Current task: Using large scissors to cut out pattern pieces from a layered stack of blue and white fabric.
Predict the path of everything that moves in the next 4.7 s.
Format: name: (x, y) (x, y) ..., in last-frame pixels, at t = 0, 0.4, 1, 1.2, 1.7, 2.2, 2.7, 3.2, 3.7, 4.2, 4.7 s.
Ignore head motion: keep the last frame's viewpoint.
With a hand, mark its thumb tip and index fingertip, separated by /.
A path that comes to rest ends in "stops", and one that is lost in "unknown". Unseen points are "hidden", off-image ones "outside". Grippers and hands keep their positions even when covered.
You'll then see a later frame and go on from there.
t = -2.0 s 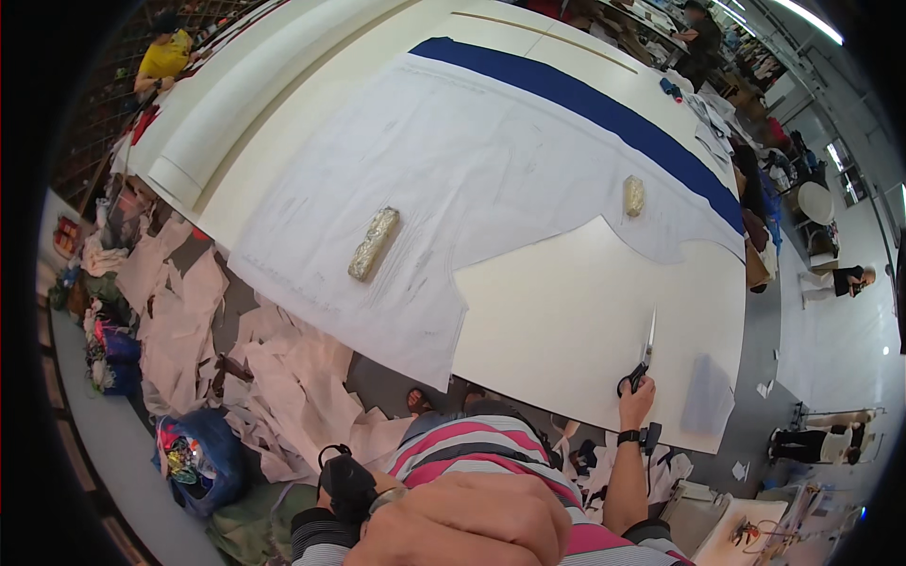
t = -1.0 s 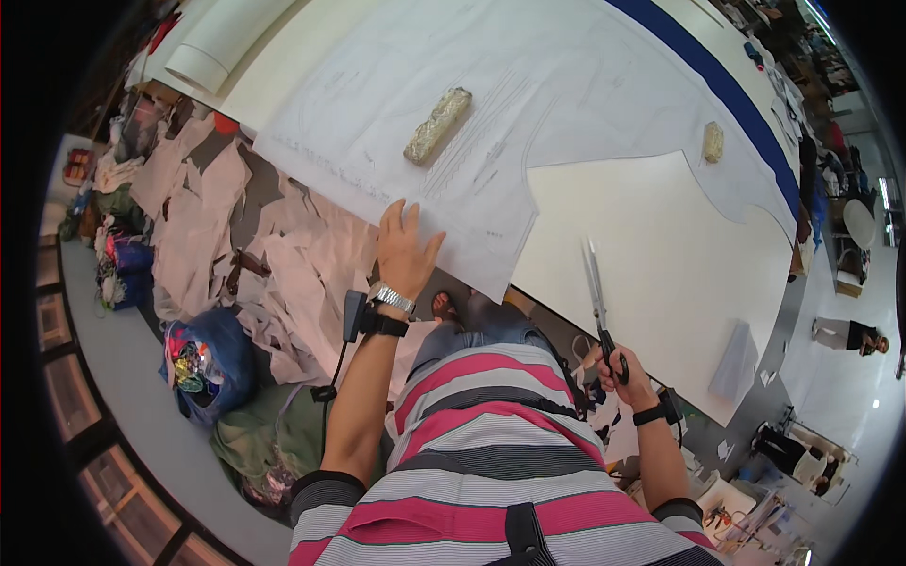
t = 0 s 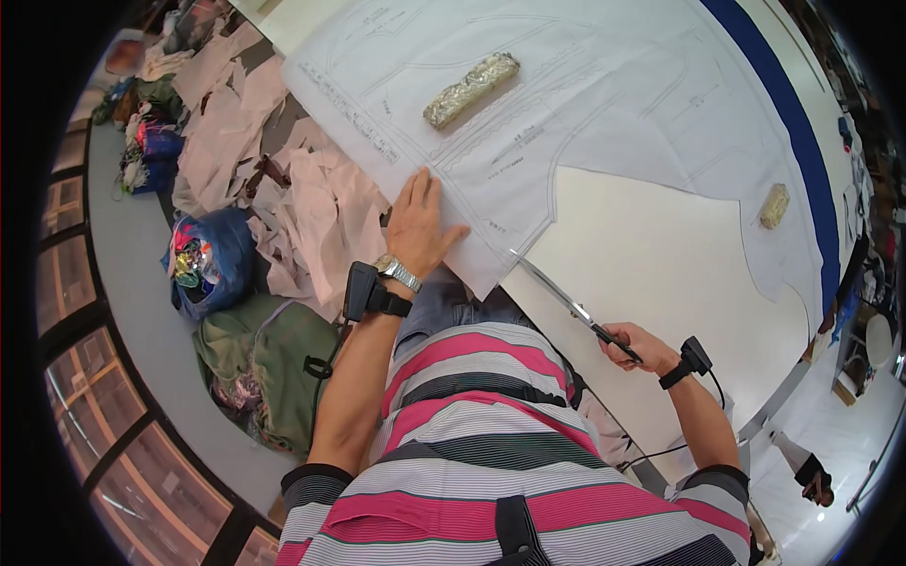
large black-handled scissors: (580, 313) (581, 315) (578, 319) (580, 319) (635, 312) (663, 321) stops
long tape-wrapped weight: (471, 91) (471, 91) (471, 91) (471, 91) (471, 91) (471, 91) (471, 91) (488, 84) (493, 87) (576, 168) (624, 270)
white printed pattern sheet: (566, 82) (574, 84) (581, 88) (584, 91) (588, 85) (602, 52) (642, 36) (615, 66) (617, 64) (612, 66) (603, 72)
left hand: (460, 227)/(435, 180) (473, 281)/(480, 230) (470, 267)/(485, 252) (472, 258)/(483, 245) (460, 242)/(466, 229) (467, 269)/(479, 256) (461, 269)/(472, 250) (336, 47)/(330, 30) (343, 39)/(338, 17) (345, 34)/(345, 11) (350, 21)/(339, 9)
right hand: (604, 348)/(612, 352) (604, 351)/(611, 356) (605, 361)/(612, 362) (605, 361)/(611, 364) (621, 351)/(625, 357) (647, 356)/(665, 343) (535, 242)/(552, 228) (423, 111)/(454, 94) (439, 104)/(464, 91) (524, 185)/(545, 168) (570, 277)/(601, 274)

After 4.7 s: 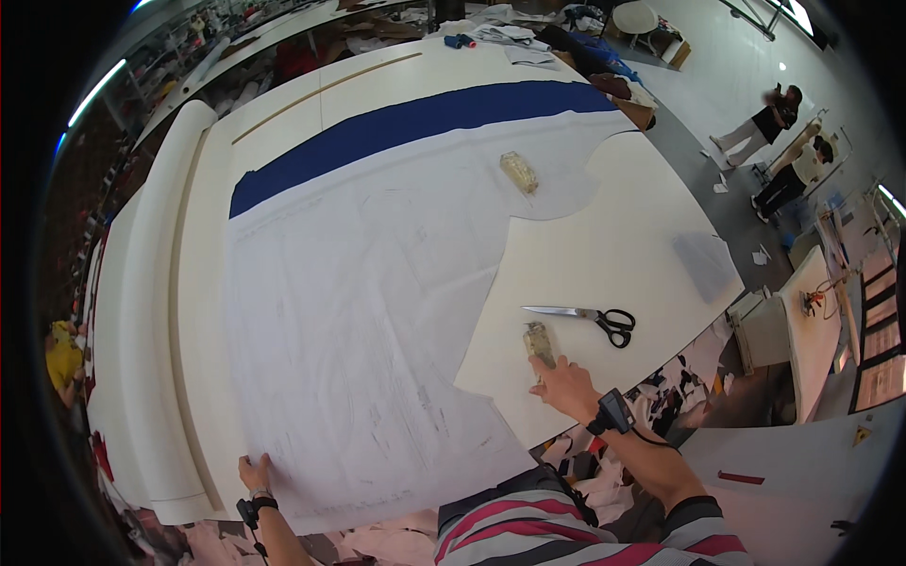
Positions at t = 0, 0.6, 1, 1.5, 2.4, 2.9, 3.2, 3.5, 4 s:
long tape-wrapped weight: (539, 348) (545, 374) (545, 374) (545, 374) (545, 374) (543, 373) (544, 369) stops
short tape-wrapped weight: (518, 173) (518, 170) (523, 168) (539, 184) (515, 175) hidden hidden hidden hidden
white printed pattern sheet: (375, 290) (378, 309) (377, 302) (370, 300) (362, 314) (343, 318) (341, 298) (347, 293) (346, 291)
left hand: (264, 457)/(248, 458) (247, 472)/(247, 485) (247, 470)/(248, 483) (242, 473)/(244, 484) (243, 475)/(246, 490) (241, 462)/(240, 472) (242, 454)/(235, 462) (243, 451)/(245, 463) (241, 450)/(245, 463)
right hand: (534, 391)/(539, 364) (519, 185)/(542, 174) (518, 179)/(539, 174) (536, 199)/(555, 198) (512, 184)/(539, 170) (546, 388)/(562, 370) (539, 396)/(562, 376) stops

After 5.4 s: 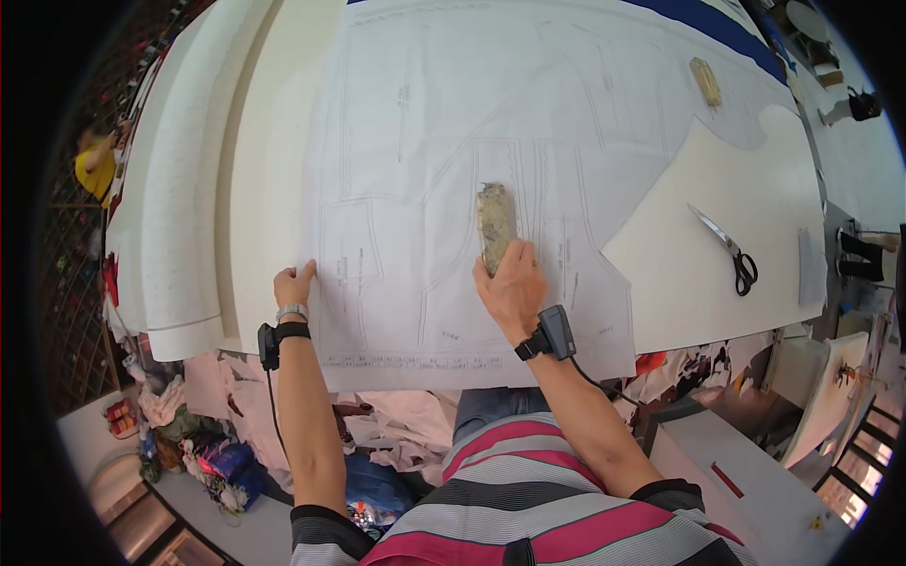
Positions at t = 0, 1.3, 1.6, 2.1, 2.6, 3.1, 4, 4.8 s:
large black-handled scissors: (731, 248) (718, 248) (722, 284) (703, 339) (688, 326) (686, 318) (680, 322) (681, 328)
white printed pattern sheet: (495, 141) (535, 173) stops
left hand: (312, 262)/(298, 274) (564, 355)/(548, 341) (577, 354)/(562, 338) (574, 352)/(561, 337) (584, 349)/(560, 336) stops
right hand: (479, 261)/(508, 255) (733, 285)/(736, 271) (733, 306)/(721, 312) (733, 319)/(725, 336) (715, 325)/(720, 315) (713, 315)/(721, 303) (708, 320)/(716, 308) (708, 330)/(717, 319)

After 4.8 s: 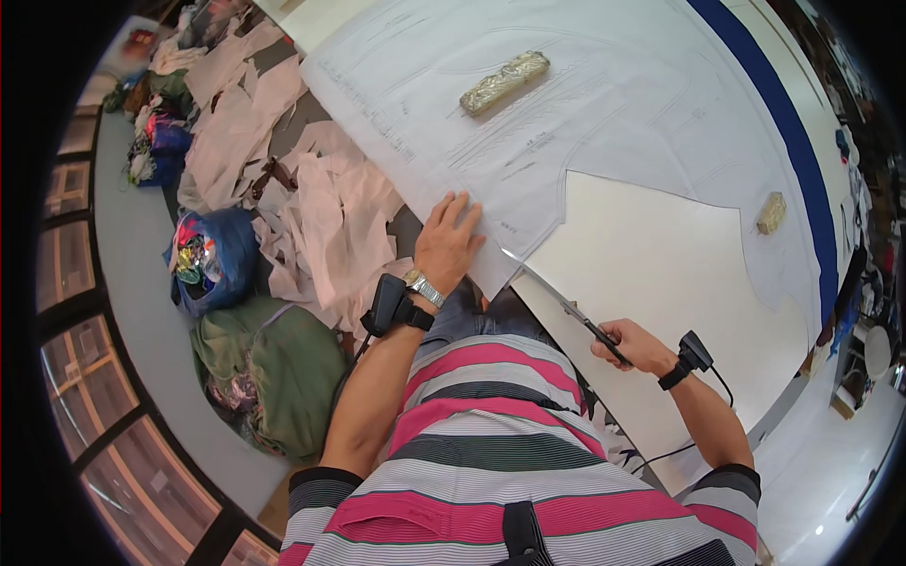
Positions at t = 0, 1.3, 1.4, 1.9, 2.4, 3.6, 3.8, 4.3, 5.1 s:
large black-handled scissors: (572, 308) (534, 332) (534, 332) (539, 333) (534, 321) (527, 291) (529, 289) (523, 273) (510, 251)
left hand: (478, 238)/(478, 206) (471, 228)/(479, 209) (472, 227)/(479, 209) (472, 227)/(479, 207) (472, 229)/(478, 208) (433, 187)/(434, 164) stops
right hand: (590, 349)/(606, 354) (535, 365)/(537, 378) (536, 365)/(538, 377) (538, 365)/(543, 375) (539, 353)/(544, 367) (533, 326)/(544, 342) (535, 324)/(545, 341) (532, 311)/(542, 327) (521, 288)/(533, 304)

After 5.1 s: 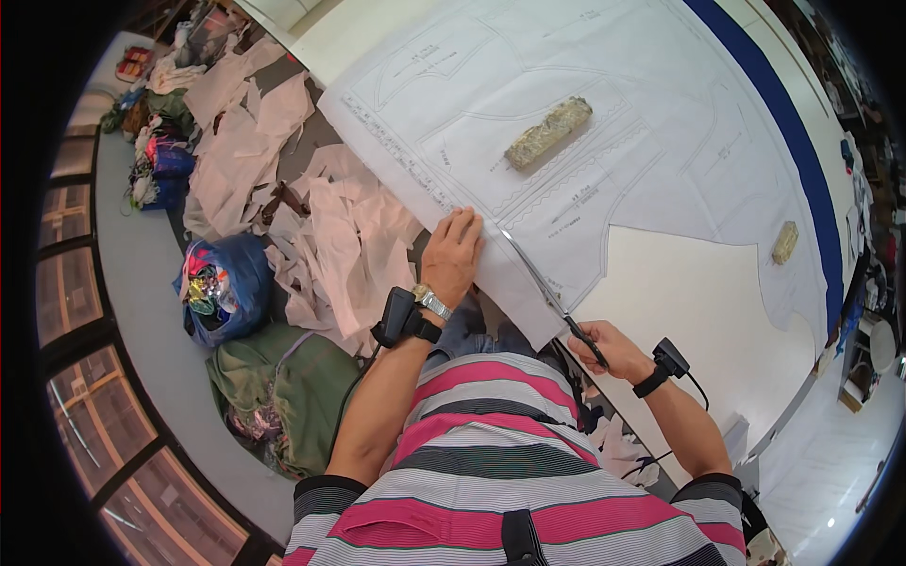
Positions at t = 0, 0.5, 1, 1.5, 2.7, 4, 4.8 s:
large black-handled scissors: (555, 303) (553, 297) (556, 293) (554, 286) (548, 277) (526, 244) (516, 235)
left hand: (479, 240)/(480, 218) (458, 213)/(454, 193) (456, 214)/(454, 195) unknown
right hand: (567, 339)/(576, 352) (566, 333)/(576, 347) (570, 328)/(582, 341) (569, 322)/(582, 334) (563, 312)/(581, 323) (546, 279)/(565, 291) (537, 265)/(561, 280)

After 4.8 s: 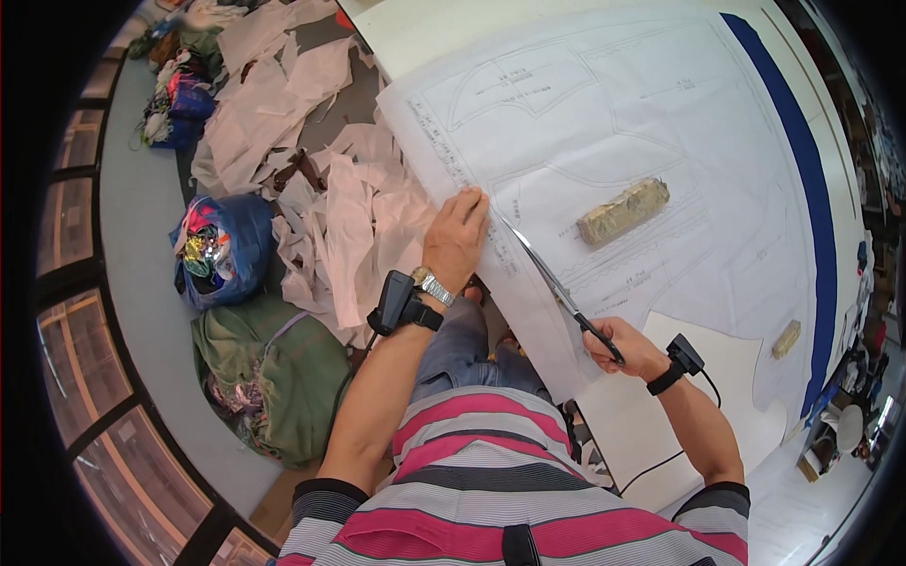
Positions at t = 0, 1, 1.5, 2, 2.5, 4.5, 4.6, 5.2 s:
large black-handled scissors: (565, 299) (562, 286) (534, 303) (520, 302) (517, 295) (545, 250) (544, 251) (519, 221)
white printed pattern sheet: (679, 202) (679, 201) (680, 197) (677, 198) (678, 197) (674, 187) stops
left hand: (485, 219)/(486, 197) (477, 200)/(481, 190) (477, 194)/(476, 187) (477, 192)/(476, 187) (477, 193)/(474, 186) (463, 212)/(473, 197) (463, 212)/(473, 197) (464, 219)/(476, 200)
right hand: (581, 336)/(596, 350) (574, 328)/(590, 339) (557, 342)/(548, 366) (519, 343)/(522, 357) (516, 343)/(521, 361) (560, 290)/(575, 306) (559, 289)/(574, 305) (532, 259)/(547, 276)

